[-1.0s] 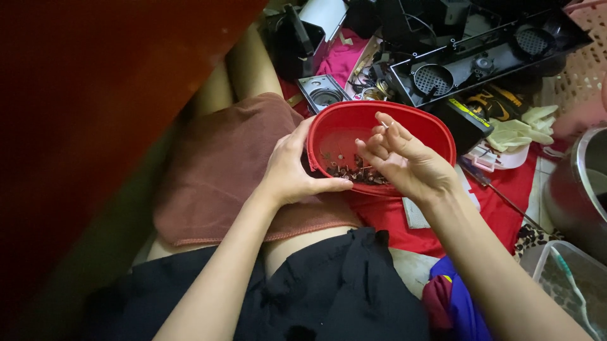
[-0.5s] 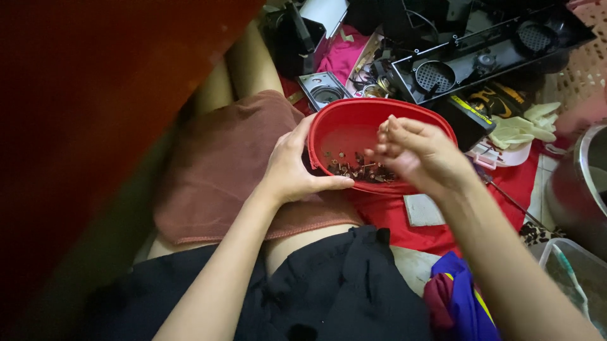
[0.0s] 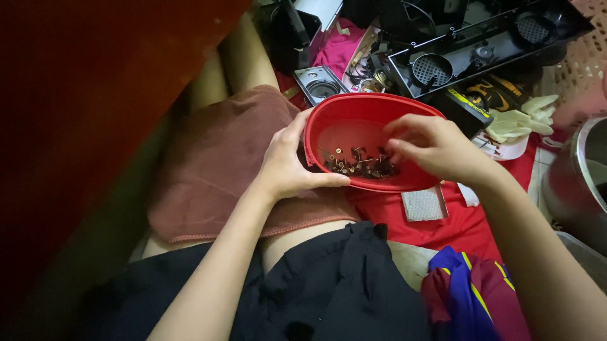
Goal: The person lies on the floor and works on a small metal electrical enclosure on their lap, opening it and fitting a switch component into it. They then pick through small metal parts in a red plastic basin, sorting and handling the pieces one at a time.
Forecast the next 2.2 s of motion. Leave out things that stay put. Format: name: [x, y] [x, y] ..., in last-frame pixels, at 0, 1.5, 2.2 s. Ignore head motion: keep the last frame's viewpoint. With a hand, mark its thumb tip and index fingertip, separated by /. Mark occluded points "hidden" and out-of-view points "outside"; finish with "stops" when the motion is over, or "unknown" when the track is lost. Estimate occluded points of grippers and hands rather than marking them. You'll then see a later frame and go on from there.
right hand: [394, 146]/[383, 135] [343, 170]/[345, 162] [343, 173]/[345, 168]

